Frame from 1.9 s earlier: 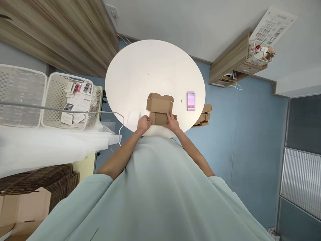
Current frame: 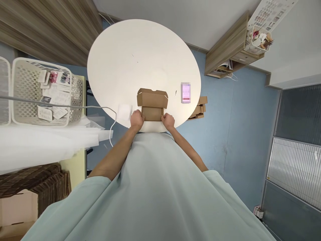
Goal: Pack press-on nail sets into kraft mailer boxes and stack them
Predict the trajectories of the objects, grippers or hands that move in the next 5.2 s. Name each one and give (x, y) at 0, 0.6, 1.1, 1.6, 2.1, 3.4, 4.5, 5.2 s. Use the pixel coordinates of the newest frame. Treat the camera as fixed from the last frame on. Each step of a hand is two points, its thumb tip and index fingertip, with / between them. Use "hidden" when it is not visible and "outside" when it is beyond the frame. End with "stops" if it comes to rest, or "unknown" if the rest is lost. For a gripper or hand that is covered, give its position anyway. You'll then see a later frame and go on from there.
white foam-wrapped packet: (124, 112) (124, 112) (125, 111) (130, 110) (144, 116) (152, 112) (152, 110) hidden
left hand: (142, 117)/(142, 114) (141, 113)/(139, 113) (130, 113)/(119, 110) (129, 113)/(125, 112) (145, 118)/(137, 119) (148, 117)/(147, 114) (143, 97)/(136, 85) (146, 112)/(144, 102)
right hand: (163, 116)/(163, 119) (162, 115)/(164, 119) (164, 116)/(166, 120) (161, 115)/(162, 119) (148, 117)/(152, 116) (156, 117)/(155, 113) (162, 96)/(167, 89) (164, 113)/(165, 104)

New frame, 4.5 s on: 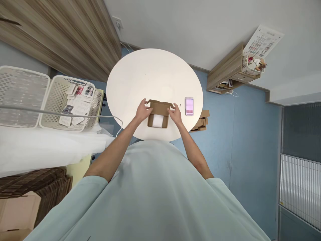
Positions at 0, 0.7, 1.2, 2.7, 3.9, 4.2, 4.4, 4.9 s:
kraft mailer box: (160, 114) (161, 115) (161, 116) (160, 118) (163, 122) stops
left hand: (151, 109)/(146, 98) (152, 122)/(152, 113) (151, 124)/(152, 117) (149, 128)/(152, 121) (153, 123)/(152, 121) (153, 125)/(152, 122) (153, 123)/(151, 121) (154, 123)/(152, 124)
right hand: (167, 108)/(172, 102) (169, 123)/(170, 116) (170, 125)/(170, 119) (169, 127)/(168, 122) (174, 124)/(172, 123) stops

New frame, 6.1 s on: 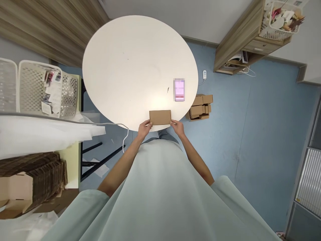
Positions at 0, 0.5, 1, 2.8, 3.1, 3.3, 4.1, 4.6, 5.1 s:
kraft mailer box: (160, 117) (173, 130) (195, 137) (212, 100) (208, 98) stops
left hand: (153, 122)/(152, 120) (166, 137)/(164, 133) (189, 143)/(185, 139) unknown
right hand: (170, 121)/(170, 120) (183, 134)/(184, 131) (204, 143)/(205, 141) (218, 103)/(218, 104) (214, 99)/(214, 100) (212, 99)/(212, 100) (226, 103)/(225, 105) (236, 107)/(234, 108) (215, 125)/(214, 122)

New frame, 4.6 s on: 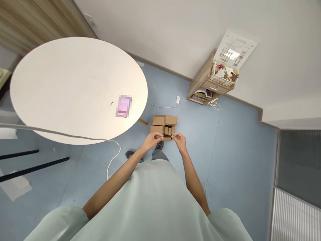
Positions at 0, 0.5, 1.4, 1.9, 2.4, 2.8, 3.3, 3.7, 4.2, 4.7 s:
left hand: (164, 138)/(162, 138) (112, 156)/(115, 151) outside outside outside outside outside outside outside outside
right hand: (171, 135)/(173, 136) (121, 152)/(126, 149) outside outside outside outside outside outside outside outside

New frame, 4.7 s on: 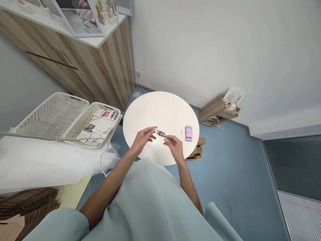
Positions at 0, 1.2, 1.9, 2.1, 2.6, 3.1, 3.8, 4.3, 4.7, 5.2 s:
card of dark press-on nails: (160, 133) (153, 137) (152, 137) (152, 137) (150, 141) (149, 140) (154, 139) (155, 139) (155, 140) (147, 147)
left hand: (157, 129)/(158, 128) (149, 135)/(153, 128) (145, 135)/(144, 128) (145, 136)/(143, 128) (144, 139)/(152, 131) (149, 139)/(149, 131) (149, 136)/(147, 131) (151, 137)/(148, 132) (151, 137)/(150, 139) (144, 144)/(142, 145)
right hand: (165, 139)/(165, 137) (154, 144)/(157, 144) (156, 140)/(157, 142) (156, 140)/(157, 143) (153, 144)/(153, 146) (147, 148)/(150, 148) (158, 140)/(159, 143) (160, 141)/(160, 144) (161, 142)/(161, 143) (152, 147)/(153, 148)

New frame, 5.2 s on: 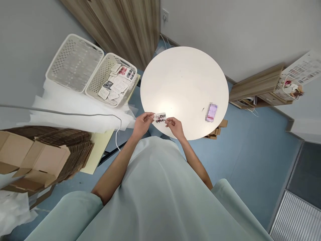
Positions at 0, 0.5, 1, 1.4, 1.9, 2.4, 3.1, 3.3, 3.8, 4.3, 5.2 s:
card of dark press-on nails: (160, 118) (154, 117) (155, 115) (155, 115) (155, 115) (155, 115) (155, 115) (155, 115) (155, 115) (155, 115) hidden
clear plastic case: hidden hidden hidden hidden hidden hidden hidden hidden (63, 63) (92, 68) (168, 111)
left hand: (156, 115)/(155, 115) (149, 116)/(148, 115) (141, 110)/(144, 106) (115, 91)/(118, 87) (86, 72)/(80, 65) (95, 75)/(90, 69) (78, 70)/(65, 61) (80, 71)/(64, 61) (76, 66)/(53, 54) (102, 74)/(80, 52) (168, 119)/(167, 100)
right hand: (165, 120)/(166, 121) (156, 118)/(158, 119) (159, 121)/(159, 121) (143, 111)/(146, 112) (114, 101)/(119, 101) (117, 105)/(123, 107) (116, 104)/(122, 106) (117, 104)/(123, 106) (122, 107)/(127, 108) (127, 105)/(131, 106) (169, 118)/(174, 114)

